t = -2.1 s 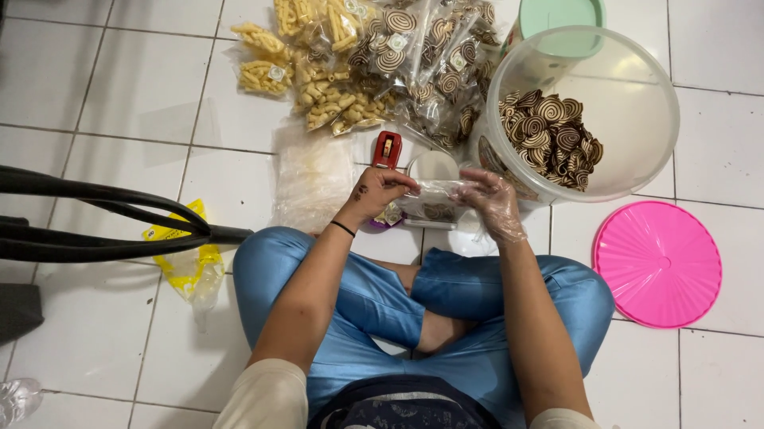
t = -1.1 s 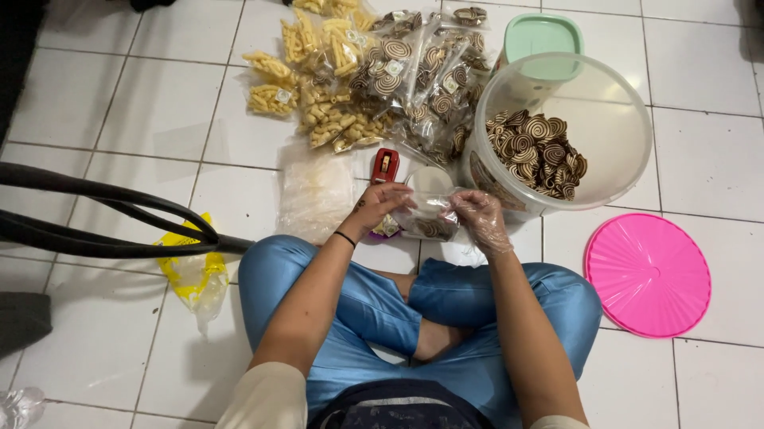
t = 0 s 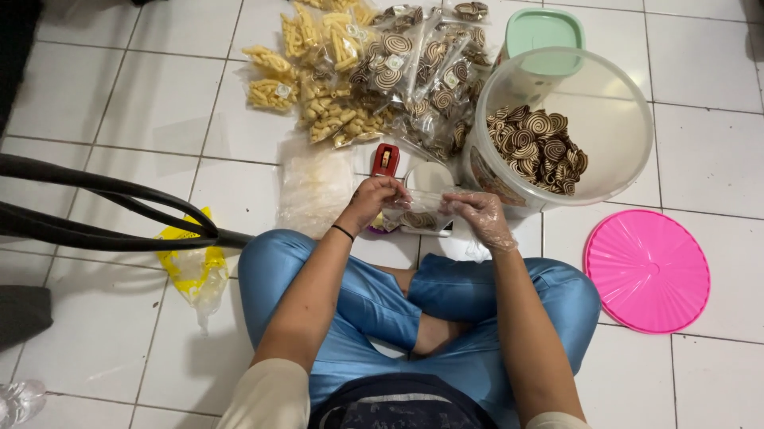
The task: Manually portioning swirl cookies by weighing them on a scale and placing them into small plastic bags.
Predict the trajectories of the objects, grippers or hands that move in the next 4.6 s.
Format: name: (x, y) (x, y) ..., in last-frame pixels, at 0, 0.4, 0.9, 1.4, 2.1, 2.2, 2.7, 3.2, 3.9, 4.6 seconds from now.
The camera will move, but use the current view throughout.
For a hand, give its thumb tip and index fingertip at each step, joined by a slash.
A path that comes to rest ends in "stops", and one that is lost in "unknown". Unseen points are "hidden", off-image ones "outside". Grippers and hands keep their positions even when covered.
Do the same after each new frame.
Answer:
left hand: (396, 189)/(404, 190) (406, 194)/(412, 188) (407, 194)/(408, 190) (399, 191)/(408, 187) (405, 191)/(408, 188) (404, 189)/(407, 186) (400, 193)/(406, 185) (402, 191)/(405, 188) (402, 197)/(406, 183) (414, 200)/(417, 201)

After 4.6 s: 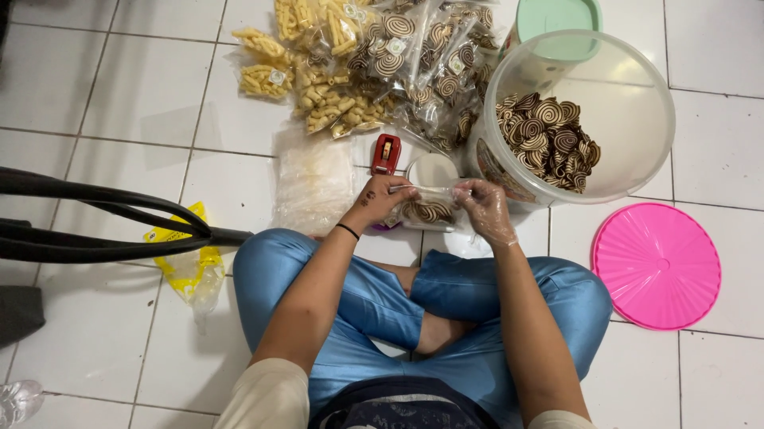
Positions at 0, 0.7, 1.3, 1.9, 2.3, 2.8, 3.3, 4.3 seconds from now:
red tape dispenser: (386, 154) (386, 154) (386, 154) (386, 154) (386, 154) (388, 150) (388, 136) (389, 140)
left hand: (415, 192)/(417, 194) (407, 188)/(414, 178) (411, 191)/(415, 184) (388, 170)/(388, 166) (379, 172)/(373, 170) (388, 162)/(390, 168) (389, 162)/(388, 164) (380, 162)/(385, 170)

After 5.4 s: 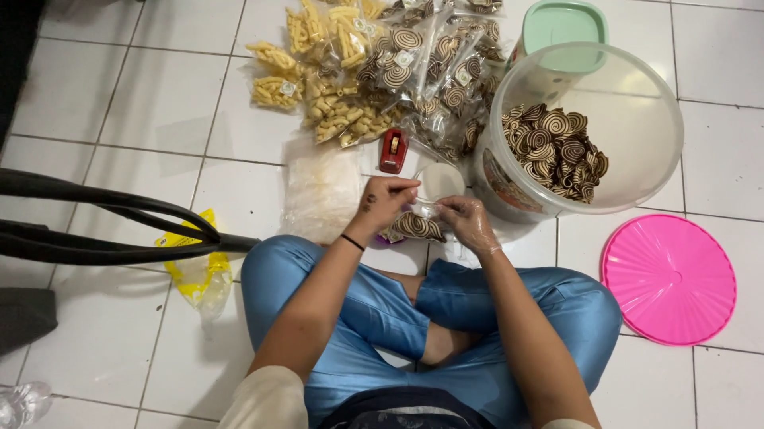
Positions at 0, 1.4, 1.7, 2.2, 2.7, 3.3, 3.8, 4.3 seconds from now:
small clear bag of swirl cookies: (417, 222) (433, 221) (433, 222) (433, 221) (433, 222) (430, 216) (431, 226) (427, 229)
left hand: (416, 192)/(419, 183) (426, 204)/(430, 210) (428, 204)/(430, 211) (427, 202)/(431, 204) (426, 204)/(428, 208) (422, 198)/(409, 202) (424, 213)/(426, 212) (419, 213)/(419, 215)

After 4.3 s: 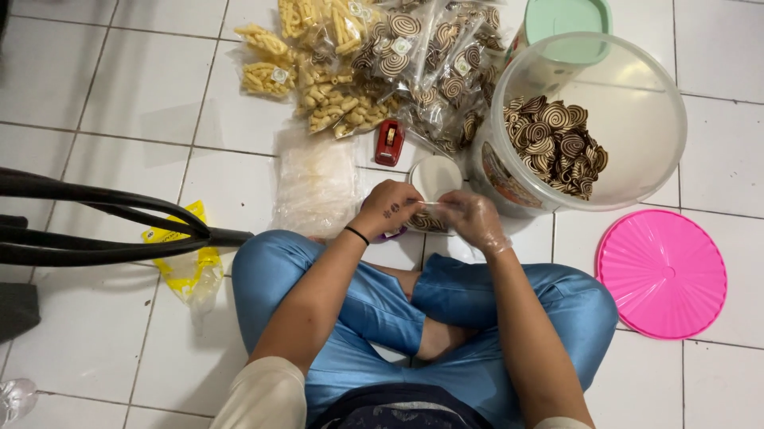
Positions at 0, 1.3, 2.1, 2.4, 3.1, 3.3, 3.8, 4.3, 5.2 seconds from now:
small clear bag of swirl cookies: (427, 219) (398, 206) (410, 42) (407, 40) (414, 52) stops
left hand: (419, 203)/(420, 205) (401, 191)/(405, 194) (369, 126)/(367, 110) (370, 127)/(368, 112) (369, 123)/(366, 114) (364, 122)/(361, 115) (327, 149)/(331, 141) (298, 146)/(303, 145) (301, 145)/(306, 145)
right hand: (439, 213)/(440, 204) (412, 210)/(415, 193) (434, 46)/(439, 50) (438, 43)/(442, 48) (447, 67)/(450, 80) (421, 130)/(423, 123) (335, 219)/(331, 186) (334, 212)/(337, 212) (341, 199)/(340, 200)

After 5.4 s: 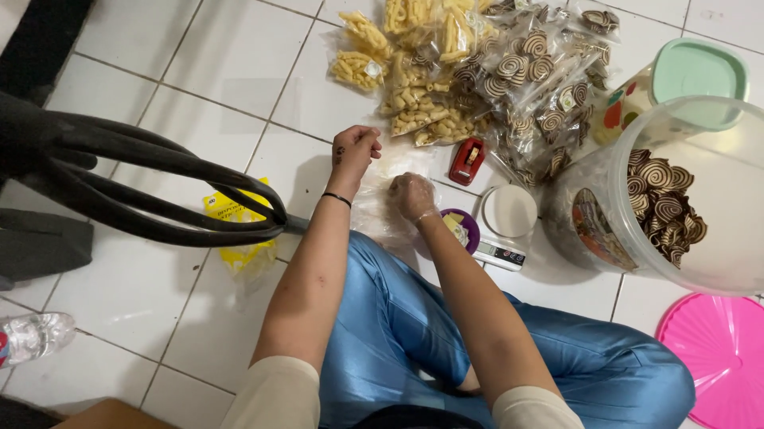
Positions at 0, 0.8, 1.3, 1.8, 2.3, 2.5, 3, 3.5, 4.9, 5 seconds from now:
empty clear plastic bag: hidden hidden (383, 184) (382, 142) (387, 149) (395, 147) (442, 148) (452, 160) (472, 182) (477, 185)
empty clear plastic bag: hidden hidden hidden (377, 142) (384, 151) (389, 149) (413, 147) (421, 165) (406, 167) (402, 183)
left hand: (374, 133)/(379, 134) (360, 125)/(365, 126) (364, 123)/(367, 126) (376, 142)/(366, 153) (391, 158)/(389, 165) (393, 159)/(383, 170) (405, 137)/(384, 134) (389, 132)/(387, 150) (393, 142)/(397, 108) (408, 143)/(406, 110)
right hand: (393, 192)/(391, 191) (385, 199)/(396, 187) (386, 184)/(388, 186) (401, 166)/(402, 169) (388, 174)/(396, 165) (401, 167)/(401, 169) (466, 147)/(457, 147) (476, 158)/(472, 160) (512, 204)/(514, 211) (517, 203)/(518, 213)

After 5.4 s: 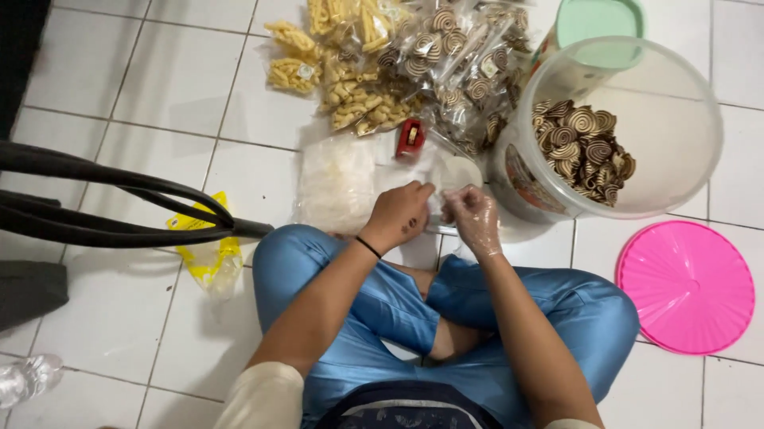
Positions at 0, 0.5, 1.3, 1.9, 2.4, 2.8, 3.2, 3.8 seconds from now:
empty clear plastic bag: (442, 176) (451, 183) (455, 191) (457, 200) (453, 210) (454, 212) (449, 205) (432, 222)
left hand: (427, 209)/(429, 194) (440, 212)/(431, 210) (437, 215)/(425, 220) (444, 219)/(448, 187) (440, 207)/(446, 197) (450, 216)/(452, 196) (460, 226)/(450, 202) (431, 187)/(441, 192)
right hand: (443, 192)/(450, 205) (447, 199)/(453, 198) (486, 189)/(480, 188) (471, 200)/(472, 194) (453, 225)/(449, 229) (444, 225)/(436, 229) (452, 222)/(455, 188) (447, 251)/(450, 190)

